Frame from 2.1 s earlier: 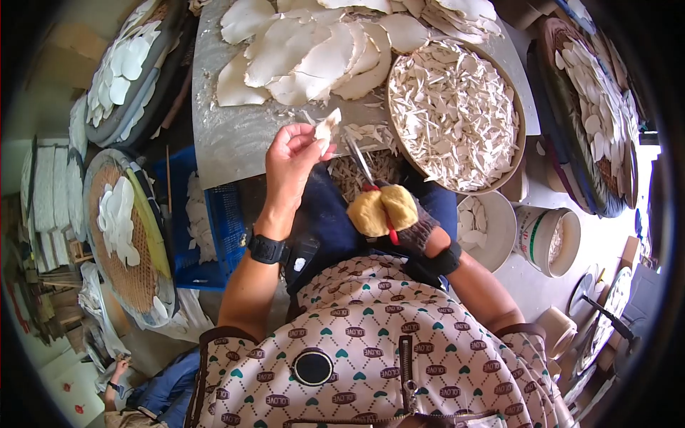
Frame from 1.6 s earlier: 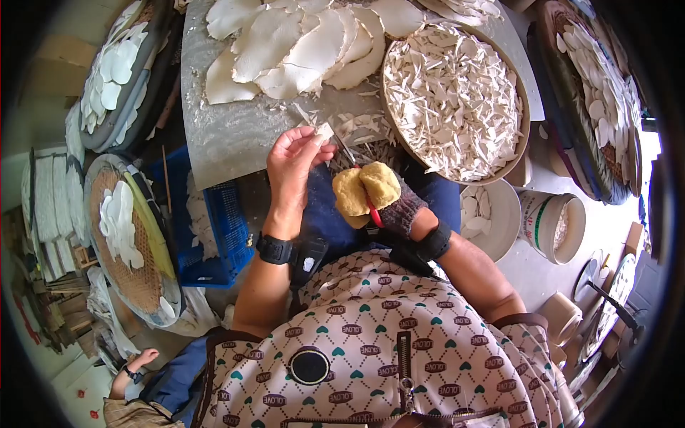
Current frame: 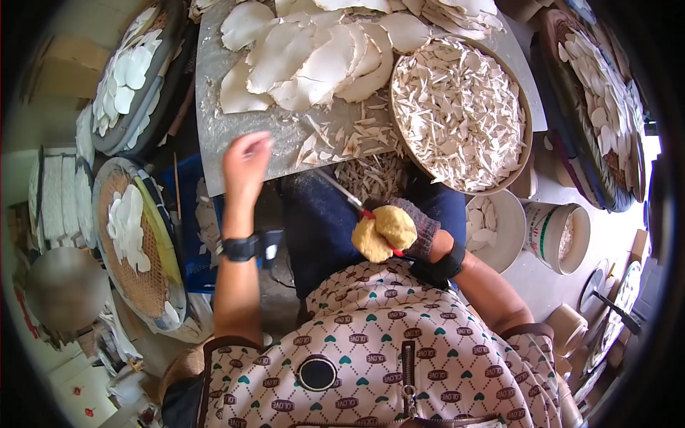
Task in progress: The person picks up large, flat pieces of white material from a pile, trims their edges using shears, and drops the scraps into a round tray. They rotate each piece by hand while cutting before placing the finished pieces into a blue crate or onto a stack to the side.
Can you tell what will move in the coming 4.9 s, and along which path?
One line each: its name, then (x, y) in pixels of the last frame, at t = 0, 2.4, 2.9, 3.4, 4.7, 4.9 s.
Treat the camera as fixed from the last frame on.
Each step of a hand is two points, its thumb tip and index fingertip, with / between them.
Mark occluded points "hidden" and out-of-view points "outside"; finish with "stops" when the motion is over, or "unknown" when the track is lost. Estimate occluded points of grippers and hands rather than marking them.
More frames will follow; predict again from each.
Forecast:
red shears with yellow padded handles: (367, 216) hidden hidden (422, 217) (431, 204) (430, 203)
yellow sponge pad: hidden (155, 366) (159, 356) (251, 256) hidden hidden
left hand: (271, 145)/(264, 133) (203, 263)/(201, 251) (152, 364)/(150, 348) (249, 246)/(253, 240) outside outside

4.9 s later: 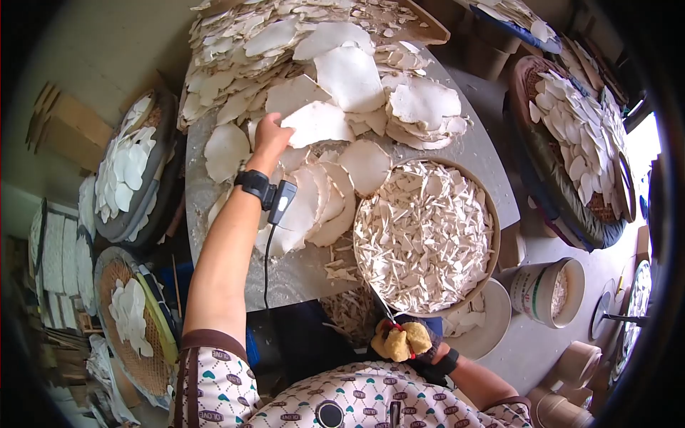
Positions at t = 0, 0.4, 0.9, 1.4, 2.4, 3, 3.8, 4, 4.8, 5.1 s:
red shears with yellow padded handles: (397, 326) (393, 337) (362, 330) (357, 331) (330, 307) (328, 290) (314, 316) (310, 312) (328, 328) (327, 321)
angular white slice: (317, 124) (294, 196) (298, 247) (292, 259) (321, 267) (306, 254) stops
small rounded white piece: hidden hidden hidden hidden hidden (293, 284) (267, 288) (276, 302) (287, 305) (295, 306)
left hand: (294, 127)/(285, 119) (272, 225)/(276, 212) (275, 276)/(268, 259) (276, 293)/(273, 276) (293, 284)/(287, 261) (290, 286)/(284, 269) (264, 289)/(256, 276) (273, 304)/(267, 286) (284, 305)/(284, 286) (290, 306)/(288, 288)
right hand: (396, 339)/(388, 329) (389, 348)/(382, 339) (362, 350)/(357, 332) (357, 346)/(351, 337) (325, 327)/(316, 319) (322, 329)/(316, 304) (319, 336)/(307, 329) (309, 330)/(297, 322) (321, 345)/(315, 338) (324, 341)/(319, 334)

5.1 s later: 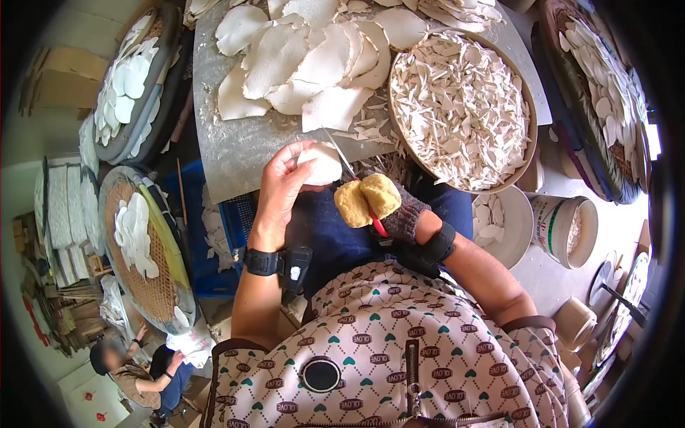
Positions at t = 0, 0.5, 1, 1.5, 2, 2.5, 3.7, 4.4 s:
red shears with yellow padded handles: (359, 184) (362, 182) (363, 181) (364, 187) (365, 183) (362, 213) (394, 201) (388, 192)
angular white slice: (334, 108) (334, 108) (334, 108) (334, 108) (334, 108) (334, 108) (317, 113) (320, 149)
small rounded white piece: (320, 165) (317, 151) (320, 151) (314, 150) (327, 155) (282, 191) hidden hidden
left hand: (315, 163)/(312, 145) (315, 152)/(298, 138) (315, 150)/(304, 131) (310, 148)/(304, 135) (321, 156)/(317, 140) (278, 189)/(282, 173) (283, 138)/(285, 126) (308, 157)/(294, 138)
right hand: (354, 211)/(348, 202) (355, 206)/(347, 194) (356, 217)/(347, 205) (356, 208)/(351, 201) (357, 214)/(349, 202) (365, 236)/(361, 222) (396, 221)/(386, 205) (395, 203)/(379, 198)

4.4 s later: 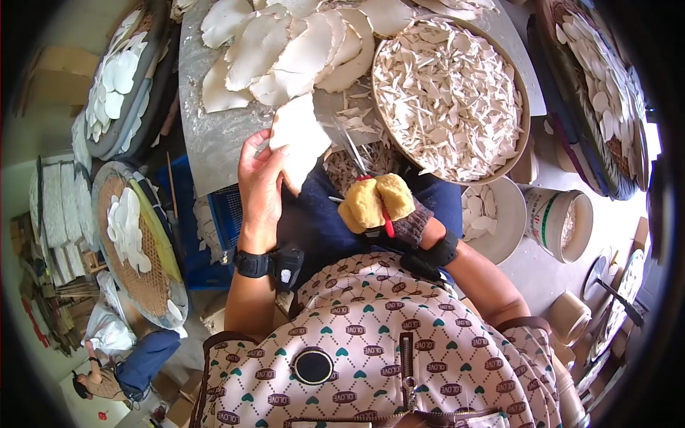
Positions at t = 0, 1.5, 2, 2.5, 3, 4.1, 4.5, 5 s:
red shears with yellow padded handles: (370, 183) (356, 179) (355, 174) (357, 166) (357, 169) (367, 169) (410, 188) (430, 195)
angular white slice: (299, 139) (295, 128) (299, 125) (314, 130) (316, 135) (312, 132) (358, 127) (389, 146)
left hand: (286, 148)/(273, 129) (298, 140)/(278, 123) (304, 137)/(294, 117) (314, 141)/(304, 117) (309, 144)/(304, 120) (302, 133)/(290, 112) (348, 121)/(347, 106) (385, 140)/(387, 124)
right hand: (377, 194)/(361, 189) (347, 210)/(342, 195) (345, 203)/(341, 193) (347, 192)/(341, 183) (347, 199)/(343, 192) (358, 201)/(355, 191) (400, 208)/(395, 205) (421, 214)/(411, 204)

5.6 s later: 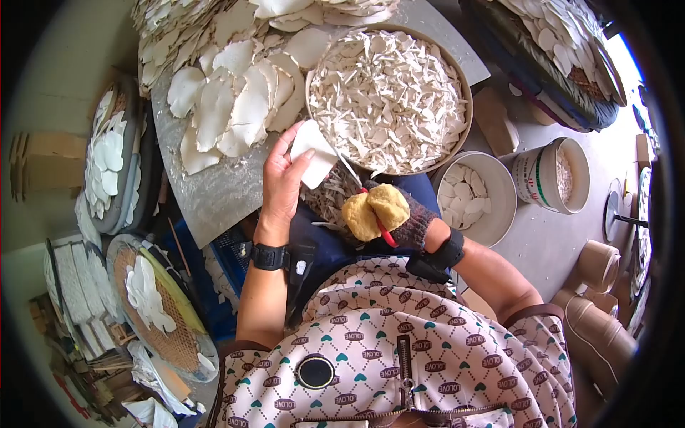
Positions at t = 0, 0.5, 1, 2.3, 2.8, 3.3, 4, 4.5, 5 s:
red shears with yellow padded handles: (366, 194) (369, 207) (365, 209) (329, 217) (331, 215) (332, 210) (320, 189) (309, 195) (299, 203)
angular white slice: (314, 153) (336, 188) hidden hidden hidden hidden hidden hidden hidden
large white slice with ragged edges: (213, 111) (213, 111) (213, 111) (213, 111) (213, 111) (182, 148) (253, 191) (233, 188) (224, 190)
left hand: (310, 156)/(304, 129) (341, 192)/(368, 171) (345, 118)/(355, 95) (14, 200)/(7, 182) (208, 145)/(209, 111) (161, 179)/(161, 170) (249, 230)/(220, 215) (232, 219)/(224, 210) (237, 186)/(237, 176)
right hand: (361, 231)/(352, 220) (363, 204)/(363, 221) (362, 223)/(355, 224) (338, 224)/(325, 223) (340, 239)/(331, 223) (336, 220)/(327, 215) (330, 194)/(311, 196) (306, 218)/(295, 209) (301, 240)/(289, 222)

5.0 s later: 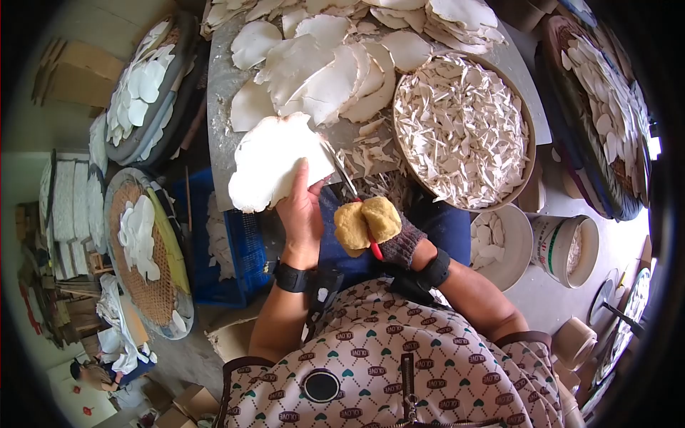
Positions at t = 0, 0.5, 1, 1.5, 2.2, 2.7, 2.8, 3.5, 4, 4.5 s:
red shears with yellow padded handles: (359, 203) (365, 199) (368, 200) (365, 196) (365, 202) (369, 190) (366, 193) (373, 199) (374, 200) (379, 200)
large white slice with ragged edges: (278, 162) (288, 157) (295, 159) (298, 160) (298, 171) (309, 170) (304, 172) (313, 178) stops
left hand: (301, 165)/(301, 153) (316, 162)/(314, 151) (322, 172)/(320, 161) (316, 176)/(311, 161) (314, 182)/(305, 165) (324, 191)/(301, 171) (322, 189)/(293, 172) (317, 190)/(303, 167) stops
right hand: (350, 242)/(341, 218) (356, 224)/(349, 212) (363, 216)/(351, 211) (356, 230)/(351, 212) (353, 230)/(347, 220) (356, 225)/(352, 207) (358, 230)/(353, 211) (365, 232)/(358, 217) (365, 228)/(360, 213) (370, 222)/(362, 209)

